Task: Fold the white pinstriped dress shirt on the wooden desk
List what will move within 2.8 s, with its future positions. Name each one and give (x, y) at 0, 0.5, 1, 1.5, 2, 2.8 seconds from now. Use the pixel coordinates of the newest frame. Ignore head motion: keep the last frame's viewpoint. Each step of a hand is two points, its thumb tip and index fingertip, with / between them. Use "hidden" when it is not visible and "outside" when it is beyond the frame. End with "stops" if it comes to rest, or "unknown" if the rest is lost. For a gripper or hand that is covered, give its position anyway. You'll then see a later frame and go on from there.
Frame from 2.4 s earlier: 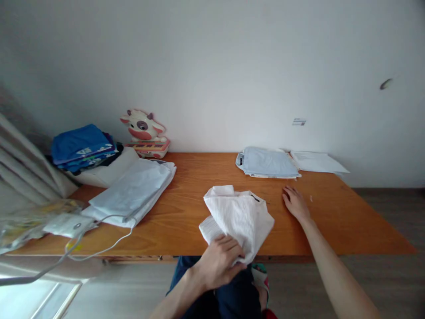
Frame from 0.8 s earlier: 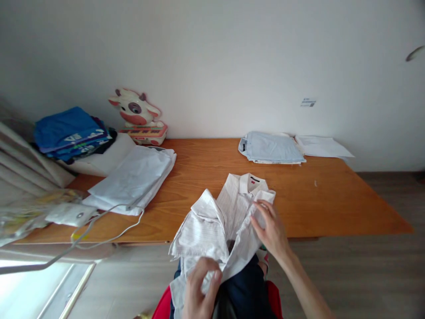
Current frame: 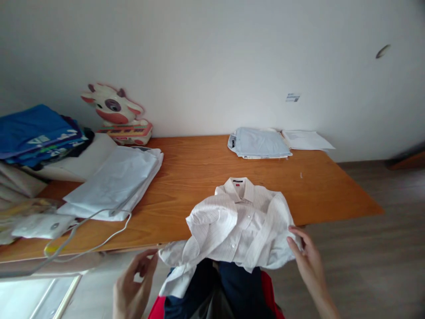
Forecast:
white pinstriped dress shirt: (236, 229) (243, 228) (233, 231) (230, 236) (230, 236) (223, 210)
left hand: (161, 256)/(157, 253) (197, 238)/(197, 236) (139, 228)/(132, 228) (147, 229)/(152, 227) (201, 227)/(203, 213) (197, 240)/(199, 238)
right hand: (290, 238)/(290, 229) (285, 243)/(286, 232) (284, 215)/(291, 200) (275, 246)/(270, 226) (271, 221)/(273, 205) (266, 237)/(266, 231)

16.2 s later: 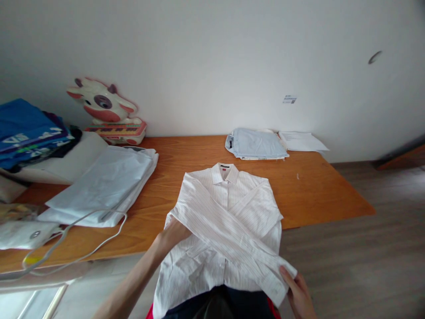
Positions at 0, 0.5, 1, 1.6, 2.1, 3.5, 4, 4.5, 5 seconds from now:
white pinstriped dress shirt: (222, 230) (222, 233) (223, 233) (223, 232) (223, 233) (222, 228) (219, 227) (223, 233) (223, 243)

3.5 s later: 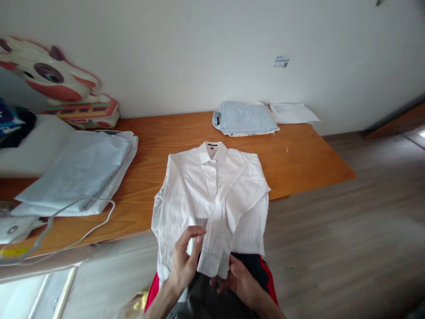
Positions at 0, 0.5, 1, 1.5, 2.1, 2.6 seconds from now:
white pinstriped dress shirt: (211, 204) (210, 203) (211, 208) (211, 217) stops
left hand: (200, 237)/(204, 229) (215, 247)/(210, 236) (187, 241)/(184, 238) (188, 234)/(184, 221) (256, 301)/(279, 293) (266, 305)/(279, 290)
right hand: (236, 261)/(218, 262) (256, 255)/(260, 240) (261, 248)/(257, 250) (262, 278)/(260, 299) (276, 225)/(267, 220) (263, 205)/(259, 193)

